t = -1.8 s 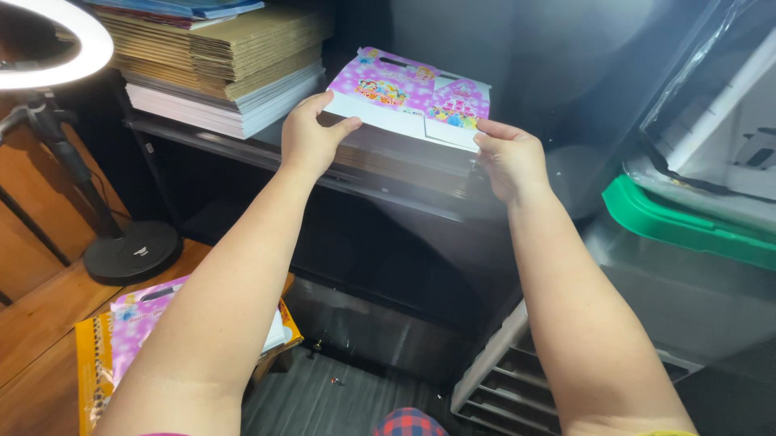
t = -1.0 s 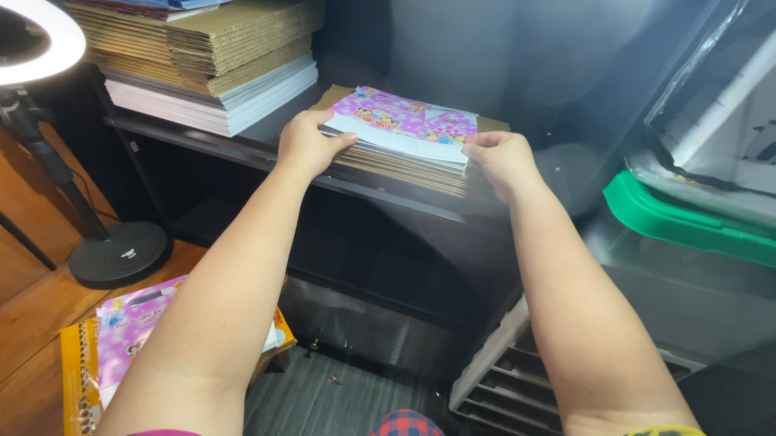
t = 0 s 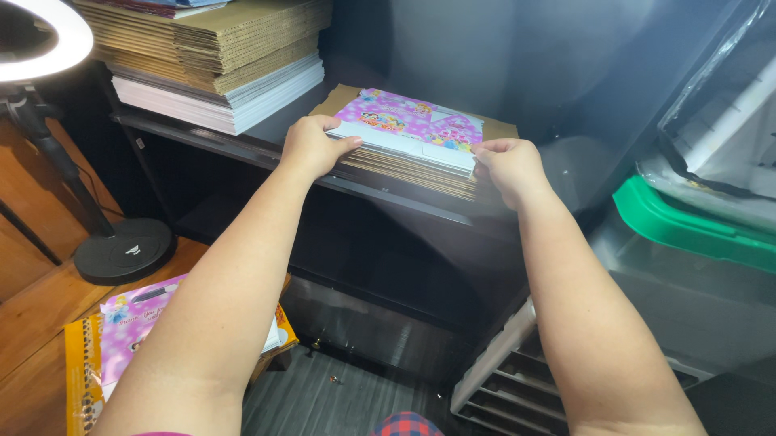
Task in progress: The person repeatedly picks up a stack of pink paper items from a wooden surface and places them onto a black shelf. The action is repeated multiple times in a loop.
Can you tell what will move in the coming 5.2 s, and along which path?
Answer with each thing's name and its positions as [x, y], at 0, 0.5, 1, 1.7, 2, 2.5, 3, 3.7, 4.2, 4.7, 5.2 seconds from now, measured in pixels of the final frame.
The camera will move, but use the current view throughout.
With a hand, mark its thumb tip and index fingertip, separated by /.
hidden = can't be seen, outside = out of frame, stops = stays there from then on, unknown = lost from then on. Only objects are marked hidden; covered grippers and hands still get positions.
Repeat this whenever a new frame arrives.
flat pink princess gift box: [138, 321] [138, 321] [138, 321] [138, 321] [138, 321] [138, 321] [134, 344] [145, 333] [144, 322] [137, 315] [157, 236]
left hand: [358, 143]/[336, 123] [335, 154]/[320, 136] [164, 342]/[156, 329] [111, 375]/[91, 366] [117, 377]/[93, 368] [118, 379]/[94, 367] [111, 378]/[94, 365] [116, 362]/[84, 356] [113, 370]/[79, 353] [101, 371]/[65, 353] [107, 310]/[31, 274]
right hand: [478, 154]/[474, 150] [470, 147]/[466, 135] [326, 276]/[321, 267] [257, 326]/[273, 299] [243, 330]/[266, 301] [236, 328]/[265, 303] [237, 330]/[260, 305] [239, 333]/[261, 305] [258, 313]/[272, 297] [258, 309]/[258, 295] [319, 249]/[316, 223]

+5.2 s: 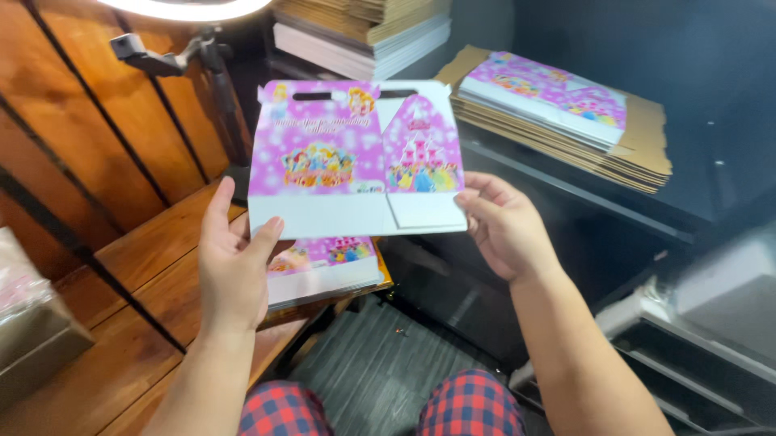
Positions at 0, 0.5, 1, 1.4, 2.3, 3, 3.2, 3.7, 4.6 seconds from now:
flat pink princess gift box: [356, 157] [505, 59] [563, 41] [557, 59] [546, 93] [543, 95] [543, 96] [551, 99] [551, 99]
left hand: [278, 220]/[226, 183] [420, 99]/[381, 67] [481, 61]/[455, 30] [483, 70]/[460, 51] [478, 92]/[461, 77] [480, 95]/[468, 83] [478, 94]/[467, 83] [439, 121]/[427, 104] [251, 284]/[242, 273]
right hand: [451, 198]/[450, 174] [601, 121]/[609, 100] [642, 100]/[639, 87] [624, 108]/[635, 96] [609, 131]/[615, 124] [617, 133]/[616, 126] [618, 133]/[616, 126] [650, 109]/[650, 95] [381, 265]/[384, 254]

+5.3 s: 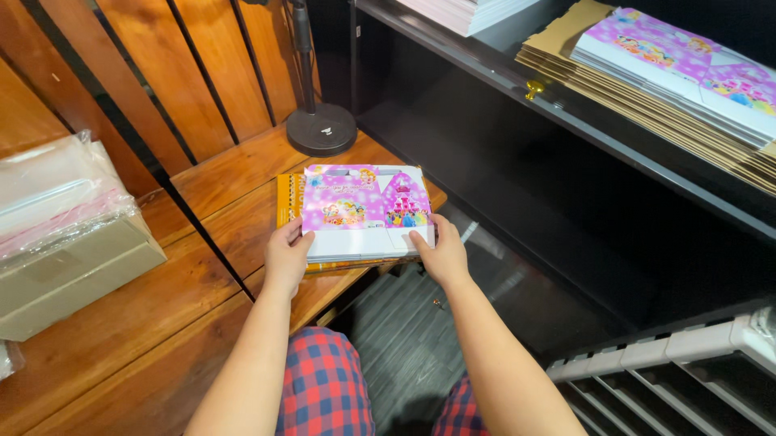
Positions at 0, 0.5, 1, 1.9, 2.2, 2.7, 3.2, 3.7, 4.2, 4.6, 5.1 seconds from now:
flat pink princess gift box: [366, 211] [366, 211] [363, 207] [367, 189] [370, 182] [407, 152] [611, 33] outside [748, 18] [719, 46] [701, 60]
left hand: [314, 233]/[300, 217] [315, 234]/[302, 215] [311, 229]/[302, 212] [313, 220]/[298, 202] [310, 216]/[294, 198] [321, 193]/[304, 166] [459, 90]/[434, 46] [594, 11]/outside [621, 25]/[601, 1] [613, 40]/[594, 22] [592, 48]/[577, 32]
right hand: [411, 233]/[431, 217] [408, 236]/[430, 216] [406, 235]/[429, 216] [431, 220]/[439, 208] [438, 213]/[443, 193] [483, 196]/[484, 171] [668, 137]/[693, 102] outside outside outside [772, 120]/outside

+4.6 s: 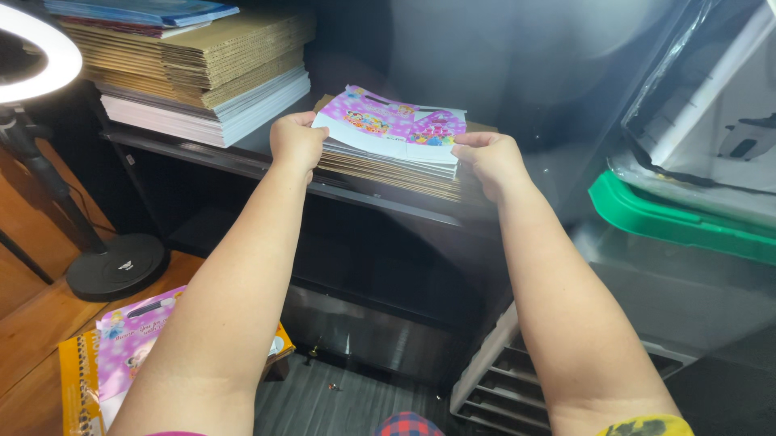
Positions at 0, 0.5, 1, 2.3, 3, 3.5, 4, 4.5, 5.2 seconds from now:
flat pink princess gift box: [132, 333] [132, 333] [132, 333] [132, 333] [132, 333] [132, 333] [132, 333] [132, 333] [165, 344]
left hand: [329, 131]/[313, 119] [326, 136]/[313, 126] [327, 136]/[315, 127] [209, 257]/[196, 239] [102, 391]/[88, 384] [116, 391]/[89, 383] [114, 396]/[90, 383] [115, 397]/[93, 384] [104, 386]/[84, 367]
right hand: [454, 154]/[456, 142] [454, 161]/[455, 151] [472, 152]/[463, 147] [405, 188]/[401, 175] [267, 322]/[269, 305] [250, 334]/[266, 308] [250, 337]/[264, 312] stops

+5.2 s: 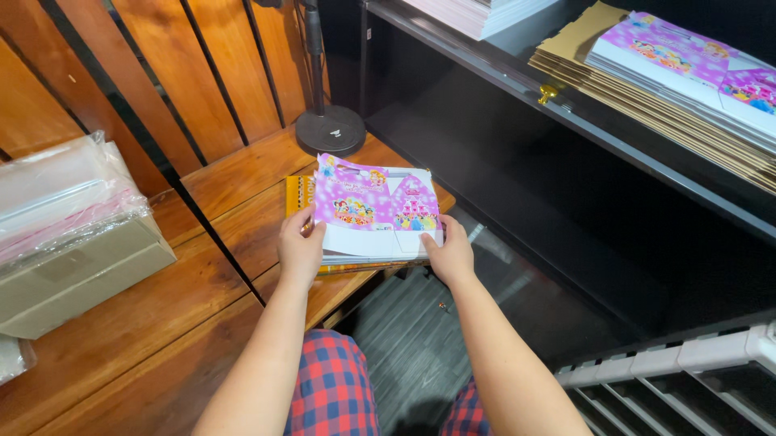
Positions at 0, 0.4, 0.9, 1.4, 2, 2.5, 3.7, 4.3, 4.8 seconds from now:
flat pink princess gift box: [376, 211] [375, 211] [376, 209] [376, 208] [378, 193] [400, 150] [747, 4] [732, 34] [707, 58]
left hand: [322, 225]/[311, 205] [329, 226]/[309, 209] [328, 228]/[310, 209] [325, 229]/[309, 209] [324, 223]/[307, 200] [325, 198]/[306, 168] [633, 21]/outside [650, 33]/[626, 7] [625, 51]/[603, 30]
right hand: [423, 236]/[440, 217] [423, 236]/[441, 217] [423, 235]/[440, 216] [423, 235]/[440, 216] [437, 225]/[445, 209] [483, 199]/[494, 165] outside outside outside

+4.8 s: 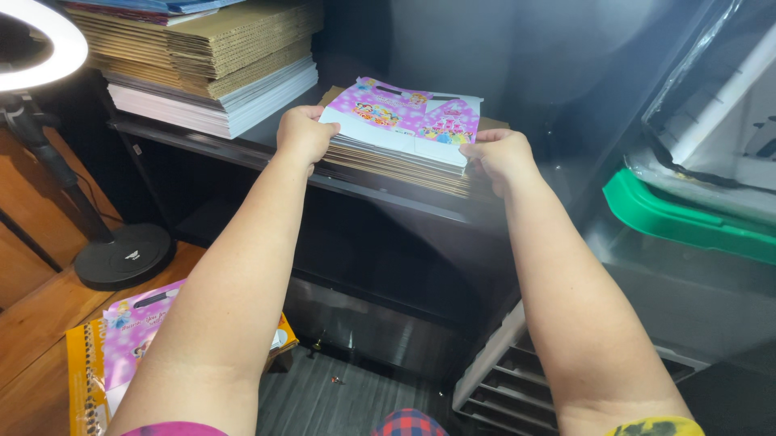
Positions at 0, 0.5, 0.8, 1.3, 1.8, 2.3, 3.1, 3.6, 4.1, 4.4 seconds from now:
left hand: [338, 129]/[320, 115] [336, 132]/[322, 123] [336, 130]/[322, 121] [336, 133]/[322, 126] [257, 248]/[238, 225] [115, 391]/[86, 381] [115, 383]/[94, 373] [118, 382]/[97, 370] [116, 383]/[94, 371] [111, 387]/[90, 371]
right hand: [459, 152]/[472, 144] [461, 151]/[471, 149] [462, 150]/[472, 150] [463, 151]/[473, 150] [417, 212]/[426, 198] [309, 318]/[312, 304] [265, 320]/[272, 302] [264, 322]/[266, 305] stops

